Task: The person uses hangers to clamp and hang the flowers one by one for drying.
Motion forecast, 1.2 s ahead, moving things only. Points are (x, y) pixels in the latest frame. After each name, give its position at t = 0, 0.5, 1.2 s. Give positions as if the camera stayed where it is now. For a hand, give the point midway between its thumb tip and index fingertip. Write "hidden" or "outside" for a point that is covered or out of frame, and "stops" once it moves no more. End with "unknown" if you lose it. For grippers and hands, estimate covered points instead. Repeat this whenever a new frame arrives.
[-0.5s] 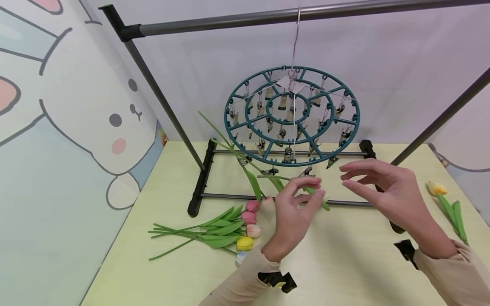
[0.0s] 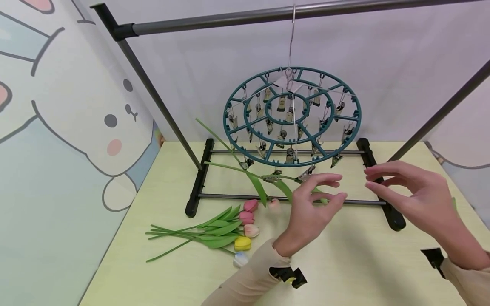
left hand: (346, 188) (366, 191) (391, 195)
right hand: (372, 182) (399, 188) (433, 204)

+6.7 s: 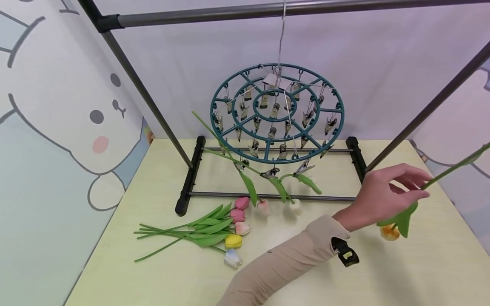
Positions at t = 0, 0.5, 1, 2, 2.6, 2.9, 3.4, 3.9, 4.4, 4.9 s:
orange-yellow tulip: (423, 188) (395, 189) (381, 188) (353, 188) (344, 189) (346, 187) (352, 184) (337, 184) (329, 184) (332, 181)
round teal clip hanger: (277, 112) (277, 112) (277, 112) (277, 112) (277, 112) (280, 113) (282, 114) (287, 112) (291, 113) (291, 115)
left hand: (436, 189) (405, 190) (389, 192) (360, 190) (350, 190) (349, 188) (346, 181) (333, 181) (320, 179) (318, 174)

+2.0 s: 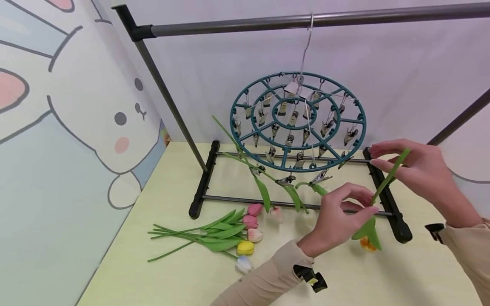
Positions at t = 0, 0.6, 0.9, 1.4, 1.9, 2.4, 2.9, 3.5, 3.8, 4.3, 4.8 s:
orange-yellow tulip: (373, 201) (362, 200) (362, 199) (360, 193) (346, 192) (336, 192) (337, 189) (338, 186) (341, 187) (338, 186) (336, 185)
round teal clip hanger: (298, 120) (298, 120) (299, 120) (300, 121) (305, 120) (309, 121) (308, 123) (313, 122) (310, 123) (304, 120) (306, 120)
left hand: (380, 204) (369, 203) (368, 201) (365, 193) (351, 192) (337, 189) (336, 184) stops
right hand: (376, 158) (348, 157) (348, 159) (353, 165) (358, 171) (360, 179) (362, 181) (364, 182) (362, 183) (354, 178) (353, 177)

